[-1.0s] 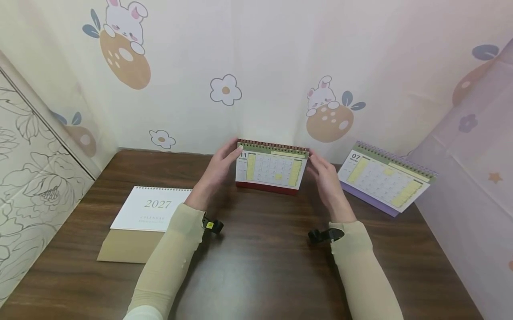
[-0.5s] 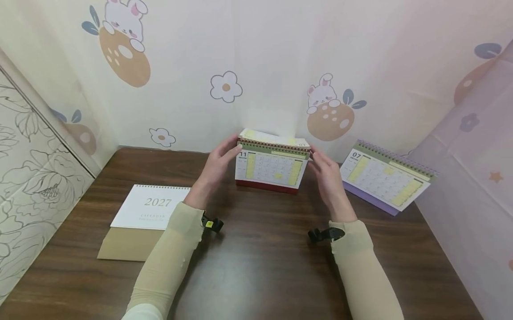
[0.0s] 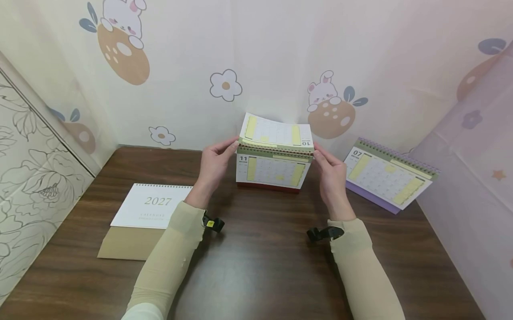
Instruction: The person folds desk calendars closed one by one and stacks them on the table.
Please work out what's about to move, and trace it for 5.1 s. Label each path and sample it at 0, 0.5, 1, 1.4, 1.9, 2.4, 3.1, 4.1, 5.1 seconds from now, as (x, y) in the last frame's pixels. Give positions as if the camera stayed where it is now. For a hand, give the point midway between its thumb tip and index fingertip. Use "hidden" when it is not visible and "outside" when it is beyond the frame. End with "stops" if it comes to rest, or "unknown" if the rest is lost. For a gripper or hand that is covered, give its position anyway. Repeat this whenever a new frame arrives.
left hand: (246, 139) (246, 141) (244, 140) (246, 140) (246, 143) (245, 144) (246, 144) (245, 148) (247, 154)
right hand: (323, 146) (324, 148) (324, 150) (324, 147) (324, 149) (323, 150) (322, 152) (320, 154) (317, 158)

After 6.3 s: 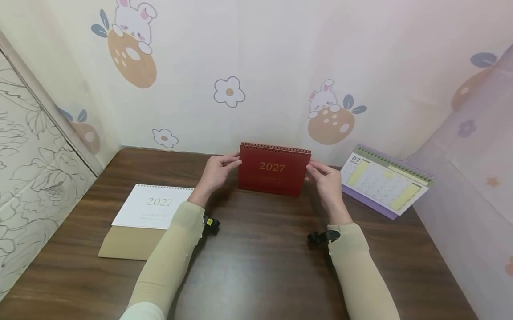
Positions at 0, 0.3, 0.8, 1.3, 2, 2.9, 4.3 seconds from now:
red desk calendar: (273, 169) (273, 170) (274, 170) (272, 174) (266, 188) (263, 212) (263, 211)
left hand: (249, 160) (250, 161) (250, 162) (247, 165) (237, 179) (232, 206) (231, 223)
right hand: (315, 164) (316, 164) (316, 163) (317, 168) (313, 182) (311, 207) (306, 227)

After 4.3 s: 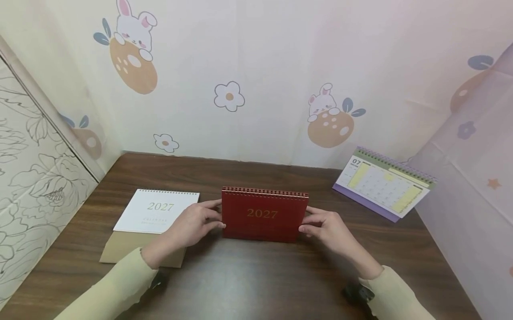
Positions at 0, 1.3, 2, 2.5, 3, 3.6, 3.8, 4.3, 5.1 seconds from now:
red desk calendar: (263, 214) (261, 214) (261, 220) (259, 225) (258, 229) stops
left hand: (231, 226) (228, 224) (233, 218) (235, 223) (234, 226) (233, 225) (231, 224) (239, 227) (247, 249)
right hand: (307, 230) (307, 227) (304, 221) (299, 224) (298, 226) (300, 227) (302, 226) (296, 229) (287, 247)

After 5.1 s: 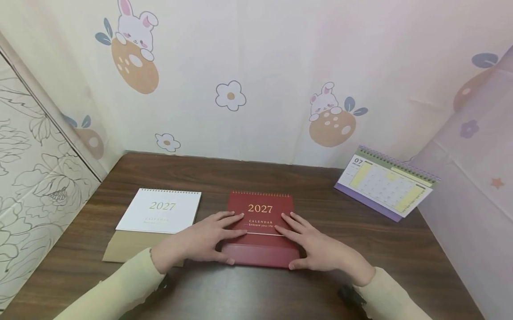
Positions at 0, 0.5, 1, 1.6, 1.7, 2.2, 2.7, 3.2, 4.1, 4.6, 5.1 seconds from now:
red desk calendar: (260, 228) (260, 230) (260, 229) (260, 229) (259, 229) (259, 230) (259, 230) (259, 231) (252, 230) (236, 228) (216, 225)
left hand: (248, 249) (249, 252) (249, 252) (238, 226) (236, 224) (233, 228) (233, 227) (233, 228) (224, 225) (209, 222) (190, 218)
right hand: (289, 247) (290, 254) (290, 253) (302, 231) (304, 233) (302, 243) (303, 243) (304, 243) (297, 243) (282, 241) (262, 238)

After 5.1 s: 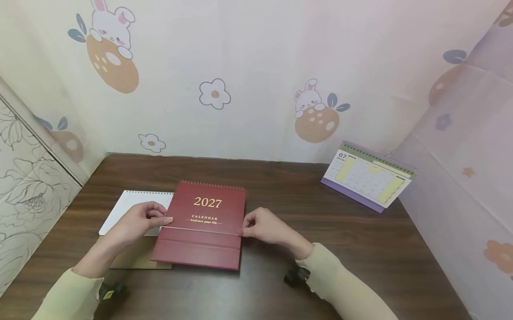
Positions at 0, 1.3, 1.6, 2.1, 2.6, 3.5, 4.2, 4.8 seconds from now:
red desk calendar: (204, 225) (145, 225) (144, 226) stops
left hand: (177, 219) (116, 216) (113, 217) (113, 214) (144, 206) (253, 194) (309, 179) (338, 160)
right hand: (250, 236) (187, 236) (184, 238) (185, 235) (193, 230) (279, 206) (375, 199) (423, 182)

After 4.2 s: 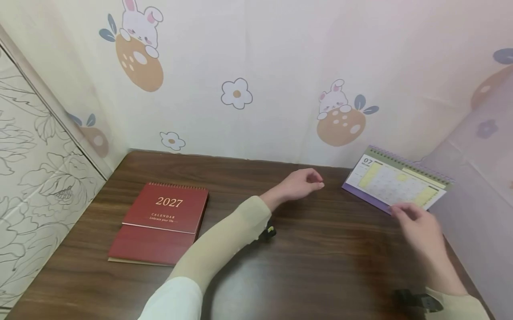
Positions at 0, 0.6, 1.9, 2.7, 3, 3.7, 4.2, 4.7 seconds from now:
left hand: (331, 183) (362, 165) (377, 152) (387, 150) (386, 151) (385, 152) (380, 149) (379, 151)
right hand: (404, 208) (459, 193) (457, 188) unknown

